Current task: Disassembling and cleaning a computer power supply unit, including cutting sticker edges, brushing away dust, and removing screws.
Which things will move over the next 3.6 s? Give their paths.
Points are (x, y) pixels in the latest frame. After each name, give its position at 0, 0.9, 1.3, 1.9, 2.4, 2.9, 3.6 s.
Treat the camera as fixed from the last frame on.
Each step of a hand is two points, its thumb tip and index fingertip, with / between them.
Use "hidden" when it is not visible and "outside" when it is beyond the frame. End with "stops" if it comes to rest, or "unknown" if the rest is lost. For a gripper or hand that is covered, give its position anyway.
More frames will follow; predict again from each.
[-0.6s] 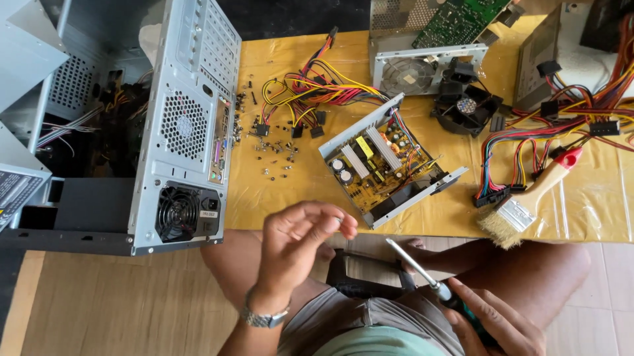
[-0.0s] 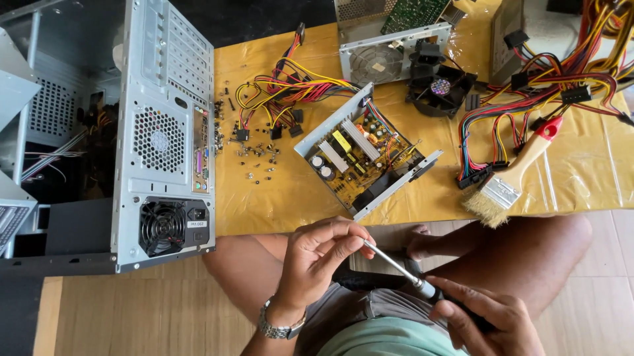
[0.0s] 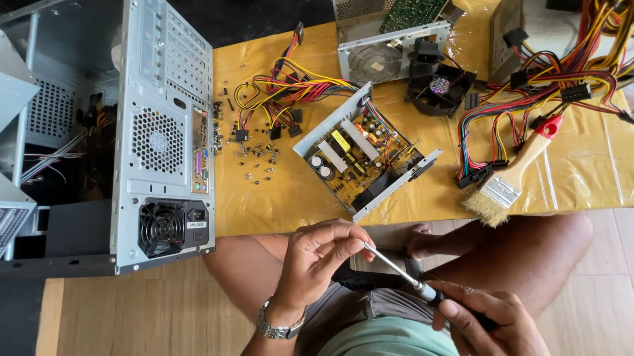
green and black screwdriver: (429, 293) (423, 277) (422, 276) (417, 272) (411, 278) stops
small screw: (365, 244) (368, 225) (366, 222) (363, 218) (372, 228) (372, 229) (376, 232)
left hand: (360, 244)/(369, 247) (364, 223)/(360, 218) (349, 216)/(344, 218) (353, 220)/(349, 219) (362, 229)/(360, 219) stops
right hand: (443, 307)/(428, 282) (431, 301)/(430, 270) (429, 301)/(431, 267) (421, 293)/(427, 268) (419, 292)/(420, 291) (421, 285)/(406, 285) (415, 295)/(425, 294)

